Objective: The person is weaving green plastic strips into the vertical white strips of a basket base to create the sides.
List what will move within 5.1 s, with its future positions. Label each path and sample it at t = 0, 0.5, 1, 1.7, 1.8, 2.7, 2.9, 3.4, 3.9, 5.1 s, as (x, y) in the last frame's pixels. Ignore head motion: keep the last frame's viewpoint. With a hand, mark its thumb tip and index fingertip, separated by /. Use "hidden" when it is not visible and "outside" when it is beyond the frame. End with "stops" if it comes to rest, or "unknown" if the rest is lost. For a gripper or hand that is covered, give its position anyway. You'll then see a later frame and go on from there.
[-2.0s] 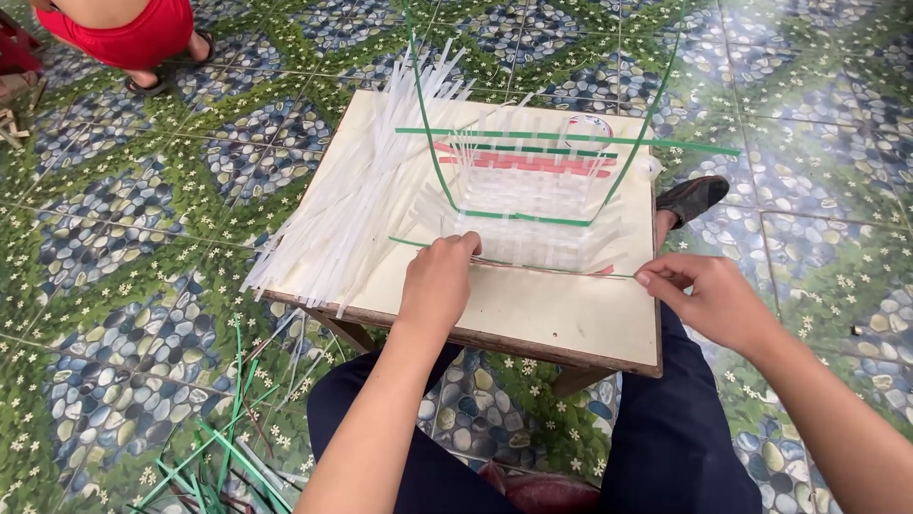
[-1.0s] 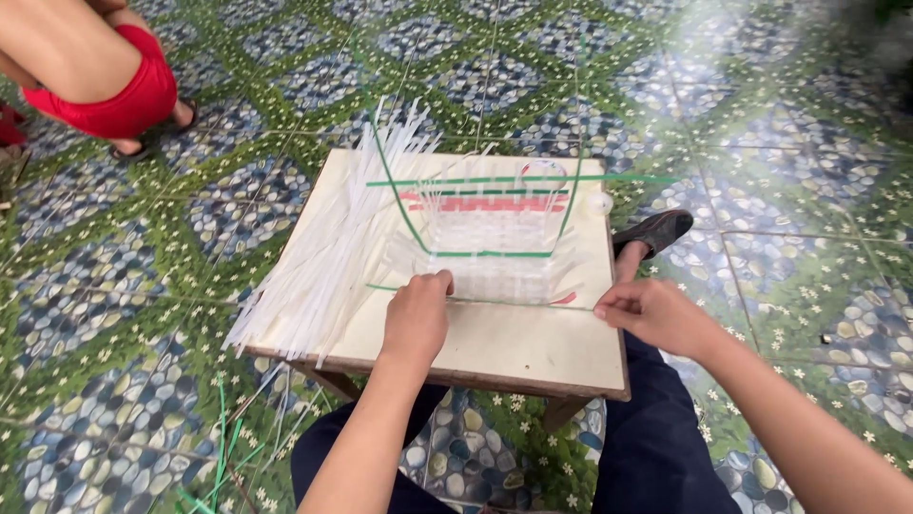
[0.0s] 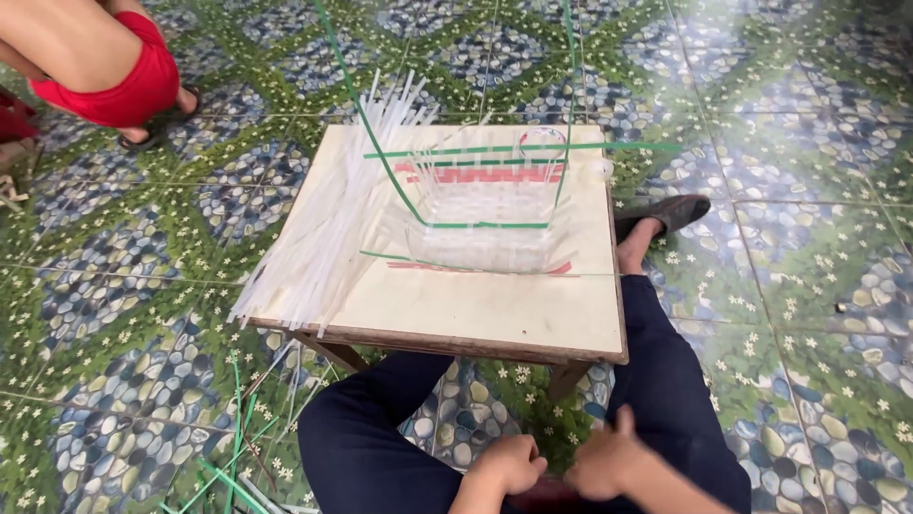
left hand: (545, 461)/(533, 465) (528, 452)/(533, 457) (524, 454)/(533, 459) (496, 195)/(492, 173) (504, 196)/(495, 169) (534, 155)/(528, 117) (532, 159)/(527, 119) (531, 161)/(528, 119) (495, 183)/(484, 161) (492, 179)/(474, 140)
right hand: (579, 478)/(585, 483) (525, 476)/(543, 483) (526, 478)/(540, 480) (606, 165)/(594, 160) (587, 166)/(581, 161) (563, 161)/(561, 158) (565, 160)/(564, 160) (571, 161)/(569, 162) (576, 158)/(571, 157) (593, 128)/(571, 156)

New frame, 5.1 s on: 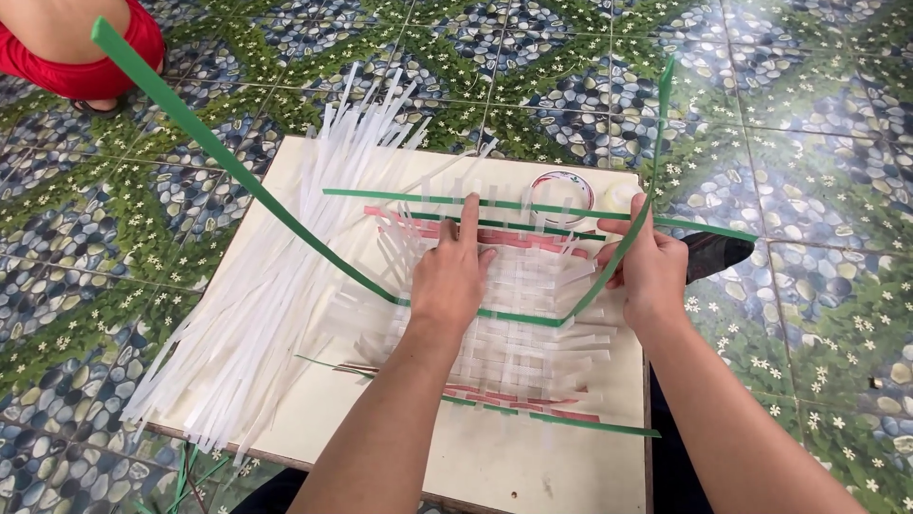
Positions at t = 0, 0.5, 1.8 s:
left hand: (489, 253)/(469, 197) (487, 255)/(468, 225) outside
right hand: (638, 198)/(600, 226) (618, 209)/(599, 230) unknown

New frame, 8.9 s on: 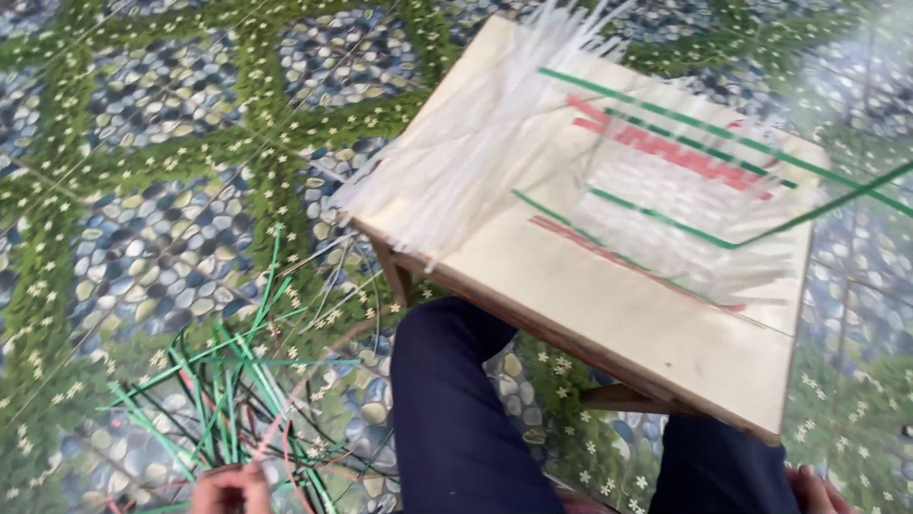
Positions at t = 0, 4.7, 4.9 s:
long dark green plastic strip: hidden (812, 486) (842, 447)
left hand: (256, 462)/(255, 478) (566, 433)/(585, 427) (605, 404)/(617, 392)
right hand: (832, 466)/(807, 462) outside/(872, 408) unknown

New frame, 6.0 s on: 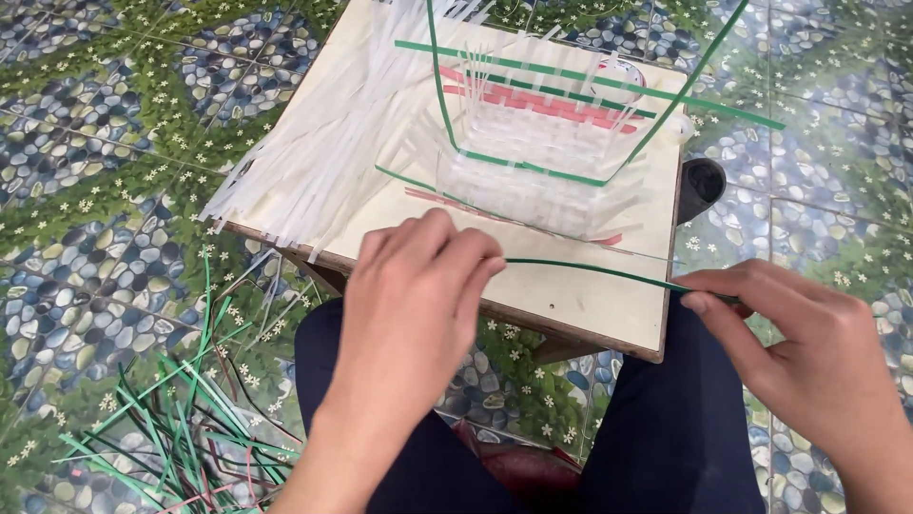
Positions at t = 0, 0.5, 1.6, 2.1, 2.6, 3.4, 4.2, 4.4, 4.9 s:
long dark green plastic strip: (642, 278) (666, 263) (626, 292) (628, 253) (609, 244) (626, 242) stops
left hand: (495, 264)/(488, 266) (562, 185)/(554, 142) (581, 254)/(584, 232) (584, 251)/(587, 233) (575, 243)/(586, 232) (562, 238)/(567, 217) (561, 223)/(563, 218) (558, 226)/(561, 221) (560, 232)/(559, 223)
right hand: (700, 302)/(687, 283) (681, 294)/(681, 283) (628, 306)/(633, 301) (638, 267)/(640, 268) (622, 256)/(601, 242) (632, 244)/(615, 240) (634, 245)/(617, 244) (635, 245)/(621, 239) (637, 251)/(616, 214)

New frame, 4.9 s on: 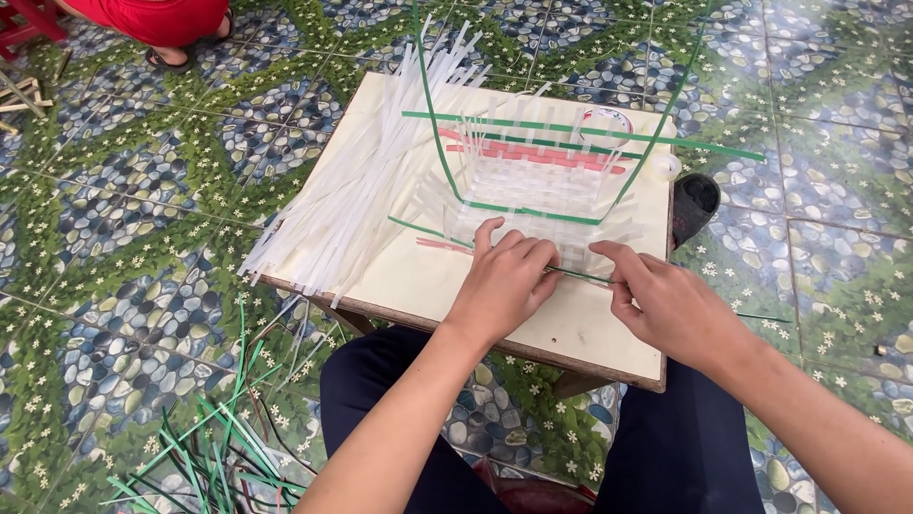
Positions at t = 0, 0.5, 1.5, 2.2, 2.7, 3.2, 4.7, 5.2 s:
left hand: (553, 275)/(551, 266) (547, 268)/(548, 270) (541, 273)/(548, 272) (514, 257)/(519, 257) (517, 256)/(520, 258) (513, 259)/(505, 258) (474, 252)/(485, 245) (470, 247)/(478, 247)

